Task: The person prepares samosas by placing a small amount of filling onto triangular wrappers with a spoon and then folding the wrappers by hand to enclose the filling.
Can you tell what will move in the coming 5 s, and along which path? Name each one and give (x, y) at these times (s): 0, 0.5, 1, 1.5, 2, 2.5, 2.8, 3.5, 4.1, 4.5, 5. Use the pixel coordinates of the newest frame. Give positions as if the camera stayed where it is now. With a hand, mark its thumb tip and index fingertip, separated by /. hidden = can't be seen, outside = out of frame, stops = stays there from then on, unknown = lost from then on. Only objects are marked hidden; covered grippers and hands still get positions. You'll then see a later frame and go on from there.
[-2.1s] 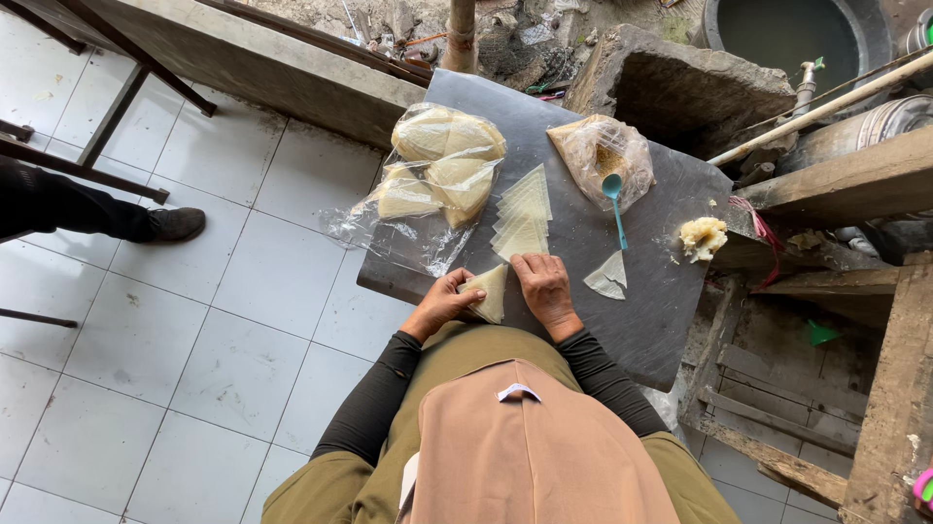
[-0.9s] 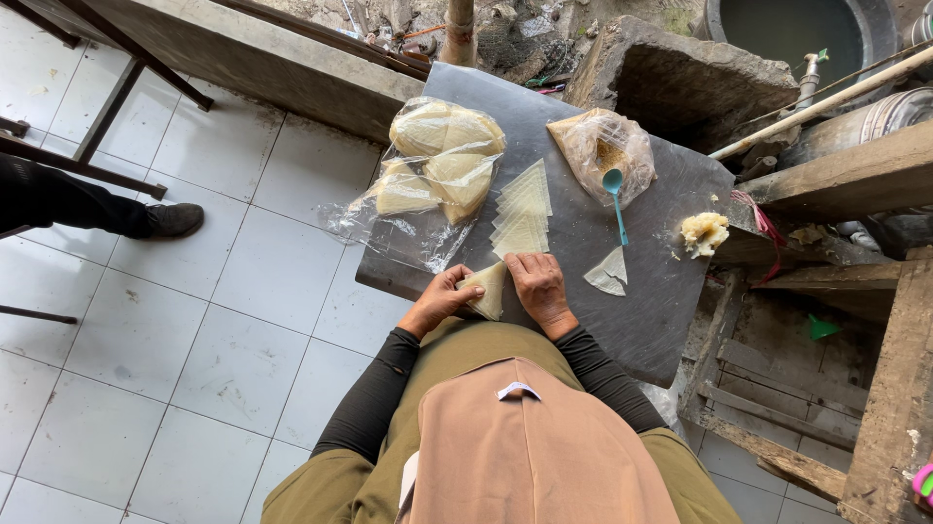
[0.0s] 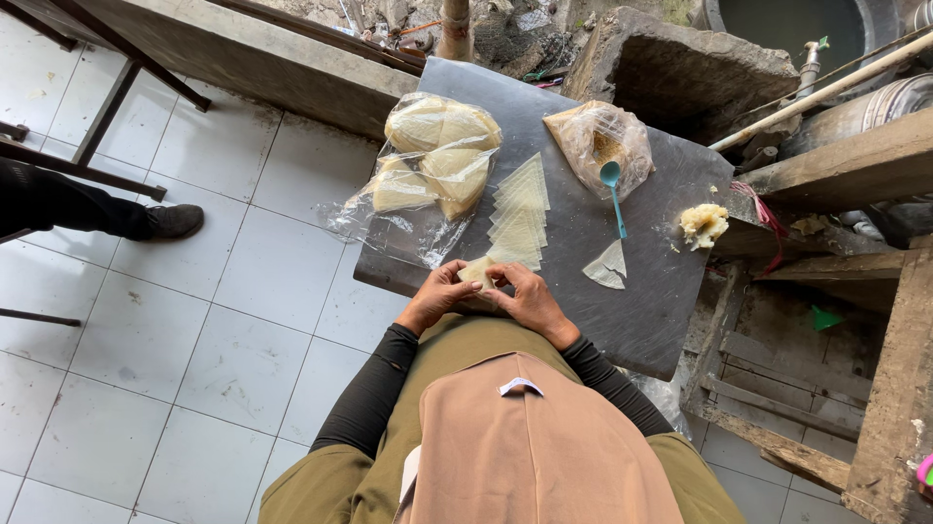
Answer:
single triangular wrapper: hidden hidden hidden hidden hidden (535, 222) (513, 247) (514, 247) (515, 247) (515, 247) hidden
right hand: (486, 293)/(489, 272) (486, 291)/(489, 273) (489, 289)/(488, 270) (488, 292)/(489, 272) (497, 281)/(494, 275) (546, 228)/(547, 219) (527, 262)/(519, 248) (516, 268)/(508, 256) (503, 273)/(506, 256) (493, 284)/(495, 266) (521, 260)/(516, 255)

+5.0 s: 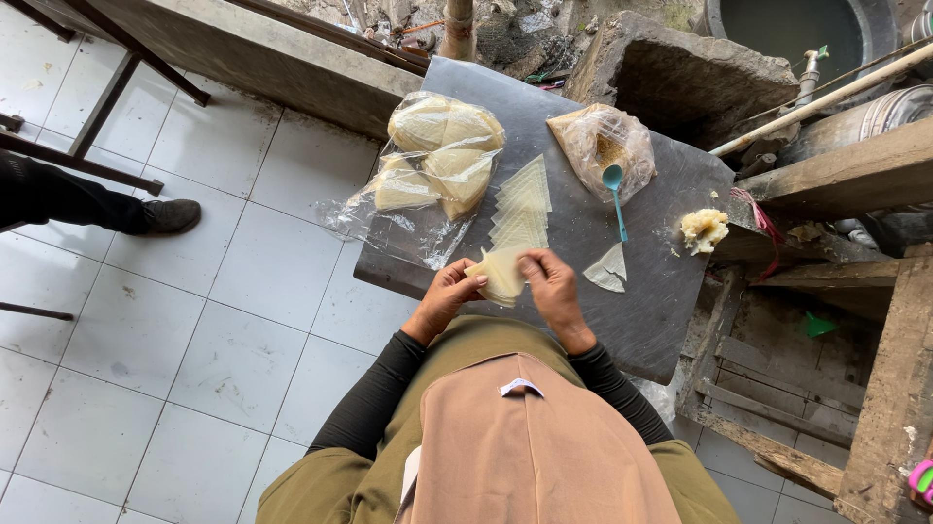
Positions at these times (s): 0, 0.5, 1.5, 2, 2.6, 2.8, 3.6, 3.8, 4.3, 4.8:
single triangular wrapper: (507, 269) (510, 259) (515, 254) (515, 252) (515, 252) (515, 252) hidden hidden hidden hidden
left hand: (482, 277)/(485, 277) (464, 269)/(467, 268) (463, 268)/(466, 268) (466, 270)/(469, 269) (480, 276)/(482, 272) (484, 279)/(482, 273) (467, 269)/(468, 265) stops
right hand: (522, 262)/(517, 257) (524, 268)/(516, 255) (510, 278)/(502, 264) (493, 281)/(496, 260) (490, 286)/(490, 270) (490, 286)/(491, 272) (538, 258)/(540, 247) (525, 281)/(518, 271) (515, 291)/(507, 280) (508, 280)/(508, 267)

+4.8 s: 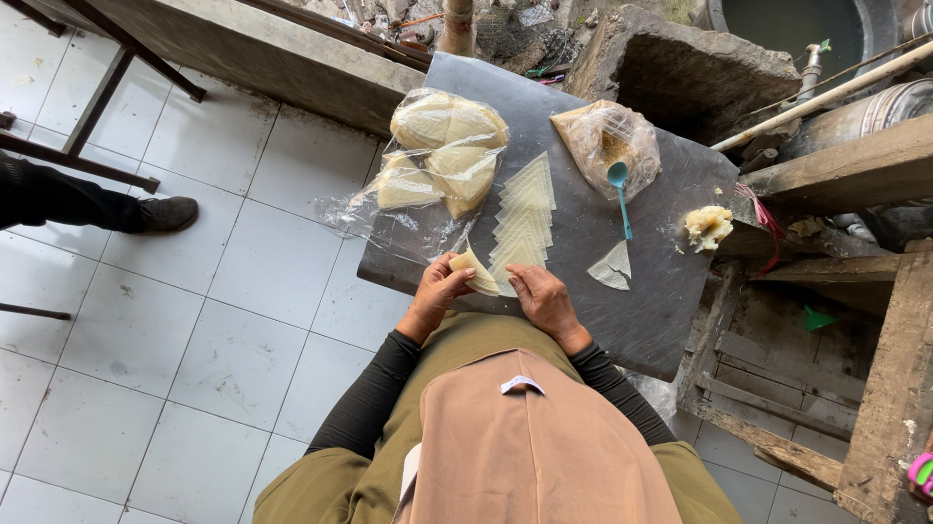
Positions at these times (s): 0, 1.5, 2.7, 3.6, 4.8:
left hand: (471, 269)/(472, 265) (467, 269)/(471, 266) (477, 278)/(480, 275) (488, 283)/(488, 281) (489, 279)/(488, 279)
right hand: (508, 277)/(507, 264) (527, 292)/(520, 282) (499, 293)/(500, 272) (501, 289)/(499, 280) (500, 291)/(498, 282)

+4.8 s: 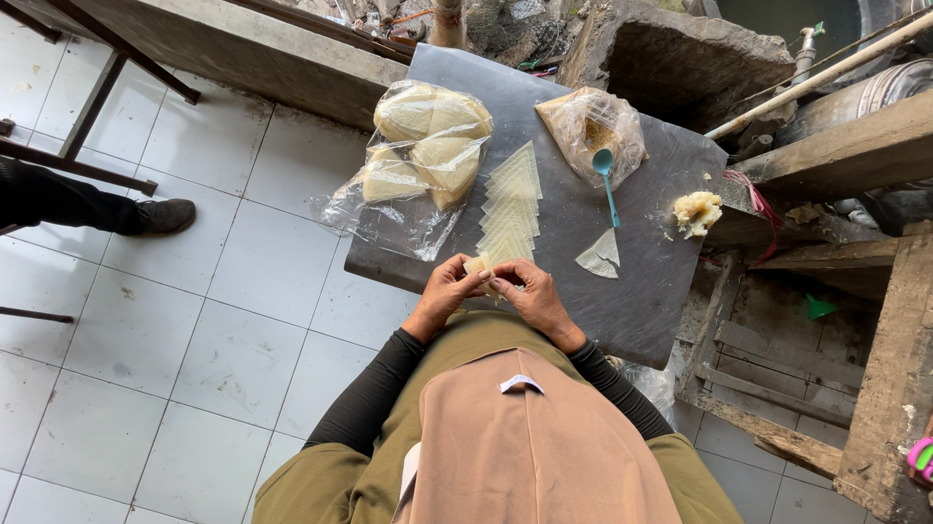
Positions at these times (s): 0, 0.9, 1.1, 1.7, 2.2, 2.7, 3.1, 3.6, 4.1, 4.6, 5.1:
stack of triangular wrappers: (480, 269) (487, 268) (484, 267) (470, 267) (469, 268) (466, 270) (465, 265) (430, 218) stops
left hand: (483, 271)/(482, 272) (484, 270)/(488, 271) (483, 270)/(486, 272) (467, 265)/(473, 264) (462, 263)/(465, 263) (460, 266)/(464, 266) (459, 267)/(464, 261) (415, 219)/(416, 219) (422, 248)/(414, 233) (496, 263)/(491, 235) (497, 262)/(491, 234)
right hand: (494, 282)/(493, 274) (498, 280)/(499, 272) (492, 291)/(497, 274) (539, 249)/(542, 243) (507, 288)/(503, 281) (504, 295)/(501, 289) (494, 300)/(499, 287) (520, 280)/(522, 270) (705, 248)/(716, 214) (701, 240)/(696, 208) (704, 243)/(691, 227)

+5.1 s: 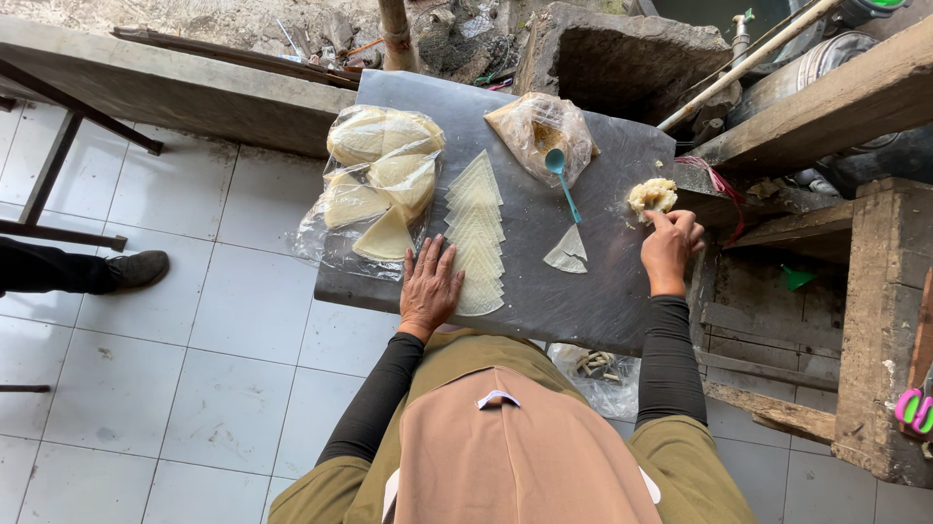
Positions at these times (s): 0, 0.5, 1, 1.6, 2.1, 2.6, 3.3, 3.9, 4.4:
right hand: (659, 229)/(644, 215) (588, 251)/(584, 227) (491, 288)/(476, 267) (508, 285)/(487, 249) (502, 276)/(464, 268) (497, 248)/(461, 243) (474, 269)/(467, 245) (482, 266)/(480, 227) (483, 274)/(471, 247)

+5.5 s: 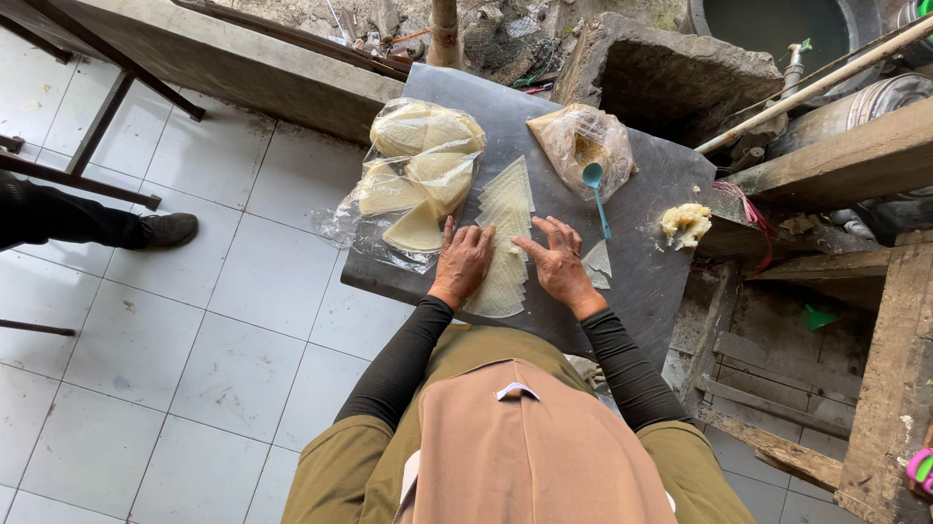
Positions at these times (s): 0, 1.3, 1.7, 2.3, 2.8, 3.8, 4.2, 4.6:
left hand: (489, 247)/(491, 224) (483, 231)/(489, 203) stops
right hand: (540, 252)/(515, 241) (534, 228)/(510, 214) (526, 240)/(499, 232) (535, 229)/(502, 220) (544, 221)/(528, 199) (658, 283)/(667, 252) (695, 274)/(676, 268) (721, 264)/(692, 260)

